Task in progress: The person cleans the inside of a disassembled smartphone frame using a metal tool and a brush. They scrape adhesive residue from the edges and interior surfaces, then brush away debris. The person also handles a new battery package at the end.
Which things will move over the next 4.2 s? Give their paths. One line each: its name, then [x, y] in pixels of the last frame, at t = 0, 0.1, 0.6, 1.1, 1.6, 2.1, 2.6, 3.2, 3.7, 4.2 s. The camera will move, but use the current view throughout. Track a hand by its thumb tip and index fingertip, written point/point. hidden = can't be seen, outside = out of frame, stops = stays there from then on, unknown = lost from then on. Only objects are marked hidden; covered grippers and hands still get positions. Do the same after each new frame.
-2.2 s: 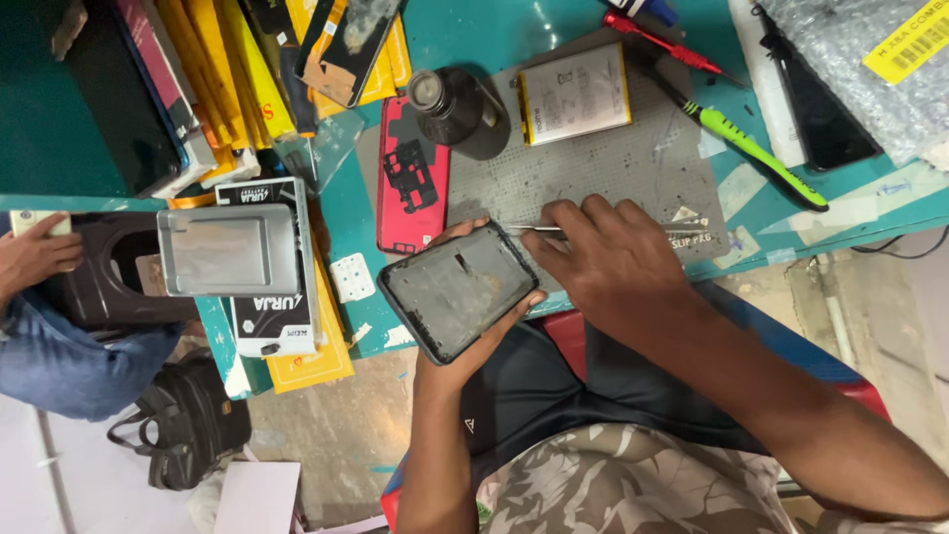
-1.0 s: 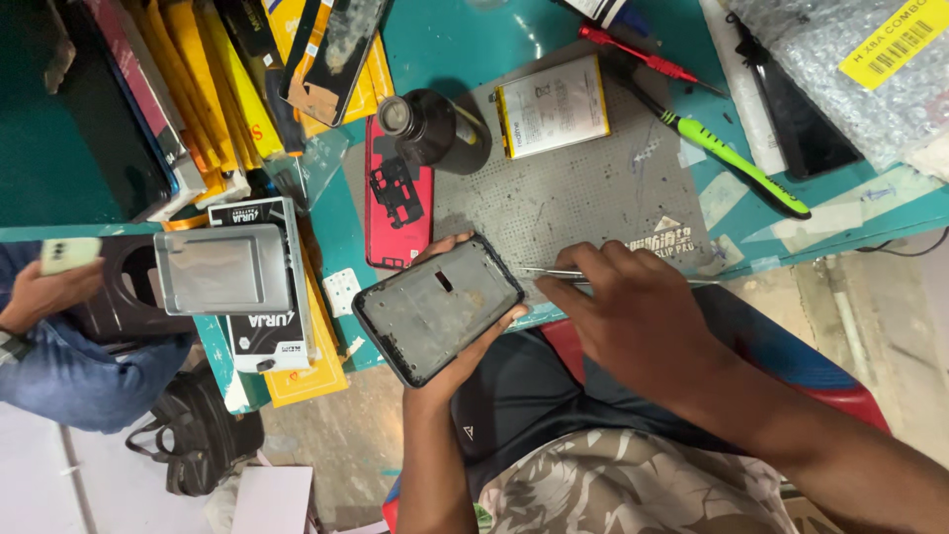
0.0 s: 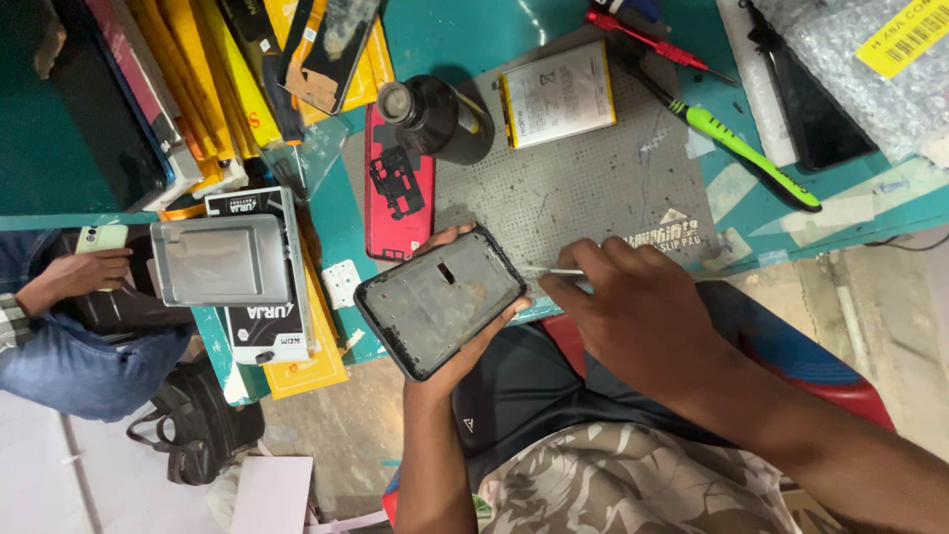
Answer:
silver metal tweezers: [620, 274] [619, 273] [614, 271] [617, 270] [617, 270] [615, 269] [611, 262] [598, 252] [611, 256] [600, 250]
left hand: [526, 305]/[455, 235] [526, 305]/[456, 235] [527, 308]/[455, 236] [530, 309]/[459, 237] [531, 308]/[458, 239] [532, 308]/[460, 239] [534, 309]/[463, 241] [534, 312]/[469, 243] stops
right hand: [568, 304]/[547, 280] [571, 305]/[544, 273] [562, 301]/[535, 267] [570, 297]/[536, 266] [569, 295]/[538, 263] [566, 294]/[535, 265] [562, 293]/[533, 258] [550, 273]/[522, 245] [560, 286]/[532, 262] [562, 279]/[523, 250]

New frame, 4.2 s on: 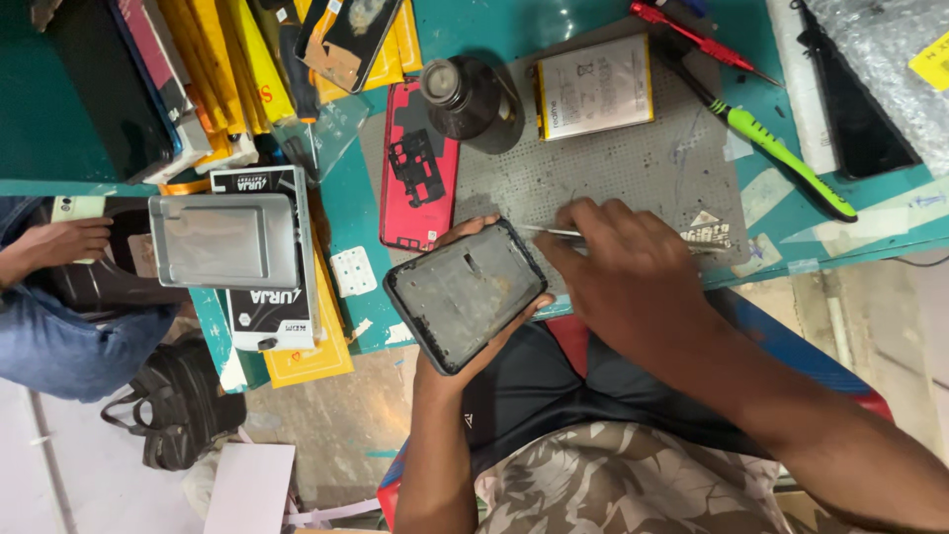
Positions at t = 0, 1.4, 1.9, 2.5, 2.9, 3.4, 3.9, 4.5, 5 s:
silver metal tweezers: [623, 240] [636, 262] [626, 245] [637, 277] [644, 278] [636, 276] [634, 266] [616, 238] [608, 233]
right hand: [581, 268]/[544, 237] [588, 295]/[557, 268] [577, 275]/[551, 248] [594, 311]/[569, 282] [589, 304]/[561, 275] [583, 296]/[558, 270] [584, 297]/[558, 268] [564, 258]/[542, 236] [552, 245]/[530, 223]

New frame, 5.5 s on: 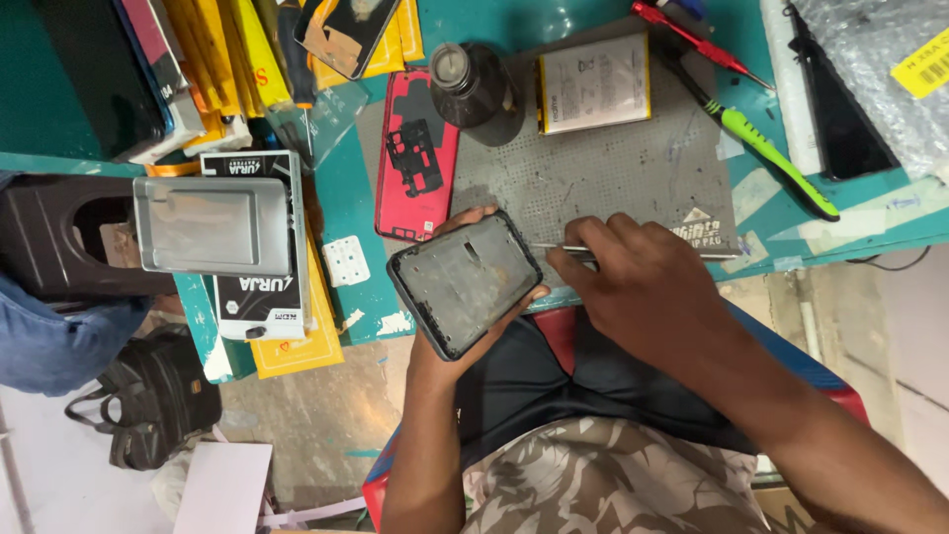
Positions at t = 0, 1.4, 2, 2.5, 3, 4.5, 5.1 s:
smartphone frame with grey interior: [464, 285] [403, 511] [406, 498] [406, 528] [421, 514] [417, 515] [440, 500]
silver metal tweezers: [635, 252] [543, 325] stops
green and black toothbrush: [746, 133] [570, 442] [560, 475] [540, 511] outside outside outside
left hand: [543, 289]/[496, 226] [533, 459]/[372, 438] [549, 462]/[395, 404] [546, 480]/[367, 454] [565, 484]/[405, 446] [566, 507]/[397, 441] [571, 467]/[415, 426]
right hand: [589, 283]/[561, 256] [587, 428]/[521, 384] [583, 429]/[517, 392] [599, 446]/[523, 415] [624, 460]/[552, 433] [658, 433]/[565, 389] [743, 479]/[660, 395]

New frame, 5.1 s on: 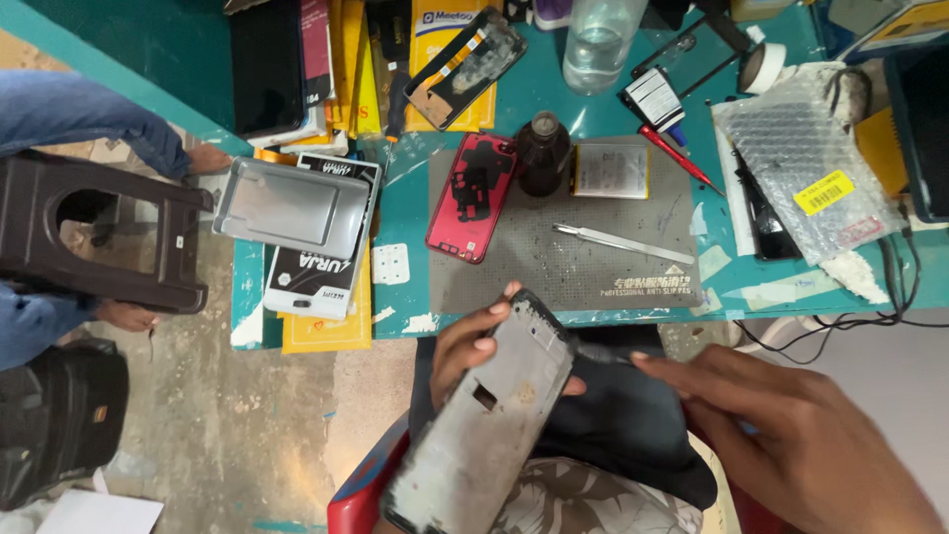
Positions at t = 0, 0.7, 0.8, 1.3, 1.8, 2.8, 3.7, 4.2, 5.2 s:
smartphone frame with grey interior: [479, 418] [465, 415] [472, 420] [432, 406] [389, 345] [441, 422] [419, 376] [389, 397] [418, 419]
silver metal tweezers: [624, 245] [624, 245] [624, 245] [624, 245] [608, 246] [619, 359] [610, 350] [640, 365] [669, 424]
green and black toothbrush: [682, 378] [682, 343] [655, 335] [727, 231] [707, 219] stops
left hand: [585, 404]/[486, 337] [586, 412]/[526, 308] [590, 420]/[488, 335] [525, 424]/[489, 297] [470, 386]/[437, 278] [544, 369]/[503, 340] [529, 352]/[485, 301] [479, 502]/[452, 255] outside/[430, 319]
right hand: [702, 420]/[650, 356] [659, 354]/[638, 307] [635, 354]/[610, 311] [721, 237]/[727, 205] [614, 245]/[634, 237] [596, 351]/[595, 340] [610, 350]/[610, 358] [615, 352]/[627, 350] [636, 393]/[639, 389]

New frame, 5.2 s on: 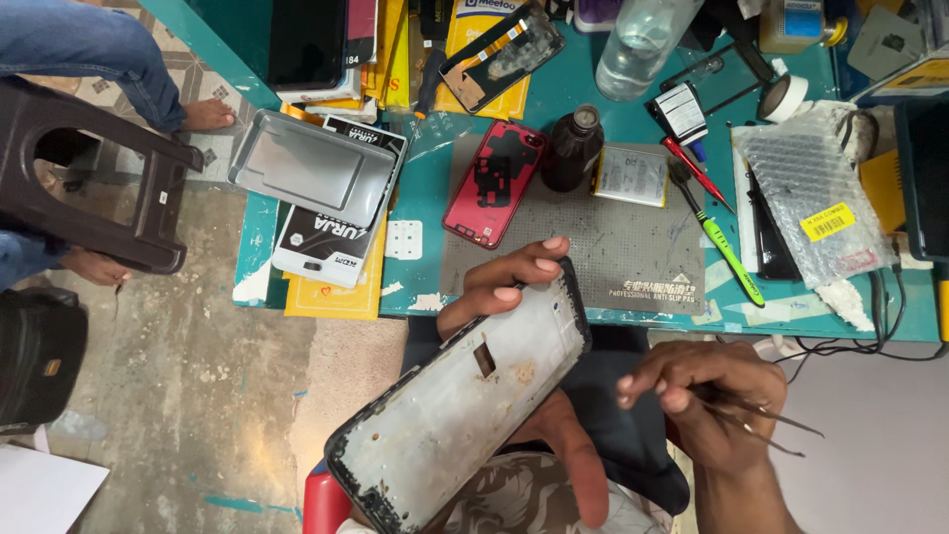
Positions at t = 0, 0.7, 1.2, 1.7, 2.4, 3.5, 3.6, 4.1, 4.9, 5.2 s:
smartphone frame with grey interior: [460, 398] [471, 372] [497, 283] [503, 274] [515, 285] [533, 287] [544, 284] [545, 289] stops
silver metal tweezers: [741, 414] [767, 387] [746, 348] [685, 275] hidden [666, 291] [675, 290] stops
left hand: [596, 530]/[490, 293] [603, 498]/[522, 282] [592, 321]/[514, 218] [577, 296]/[529, 225] [592, 326]/[534, 232] [601, 311]/[553, 244] [614, 310]/[554, 241] [614, 311]/[571, 239] [605, 317]/[553, 261] [605, 321]/[551, 258]
right hand: [664, 390]/[664, 387] [660, 384]/[686, 377] [673, 321]/[702, 338] [663, 295]/[650, 254] [699, 328]/[680, 275] [628, 311]/[611, 269] [626, 312]/[613, 268] [625, 292]/[615, 263] [628, 302]/[618, 264] [625, 304]/[615, 265]

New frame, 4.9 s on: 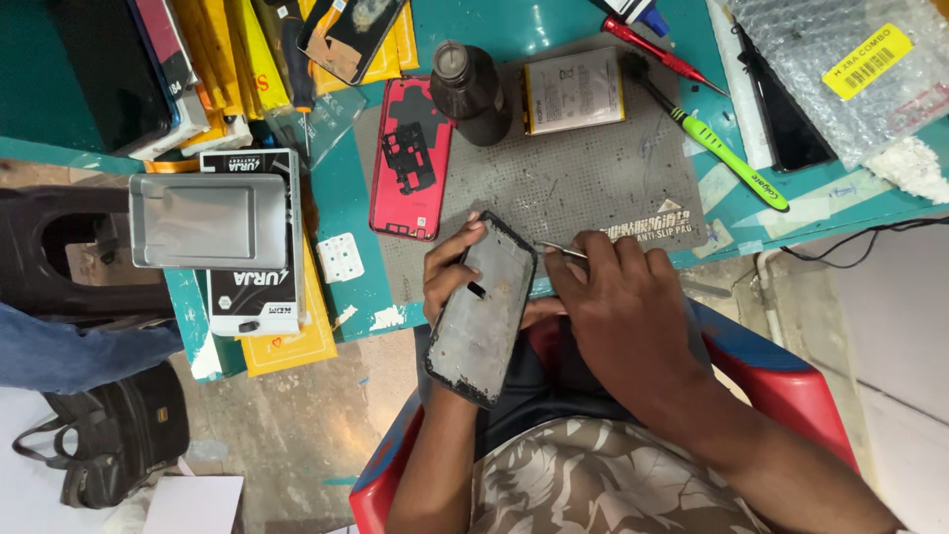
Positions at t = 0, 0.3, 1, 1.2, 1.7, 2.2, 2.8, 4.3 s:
smartphone frame with grey interior: [480, 309] [477, 308] [473, 307] [471, 306] [474, 307] [467, 305] [399, 482] [493, 303]
silver metal tweezers: [630, 271] [630, 273] [631, 280] [628, 277] [630, 282] [601, 267] [614, 246] [602, 230]
left hand: [564, 306]/[475, 272] [564, 311]/[472, 269] [558, 305]/[466, 264] [557, 307]/[466, 264] [558, 309]/[467, 267] [558, 315]/[463, 265] outside/[378, 437] [553, 376]/[482, 273]
right hand: [577, 292]/[554, 250] [574, 296]/[551, 251] [571, 301]/[548, 255] [572, 296]/[547, 255] [568, 295]/[548, 255] [558, 294]/[536, 245] [556, 330]/[558, 321] [573, 235]/[572, 204]

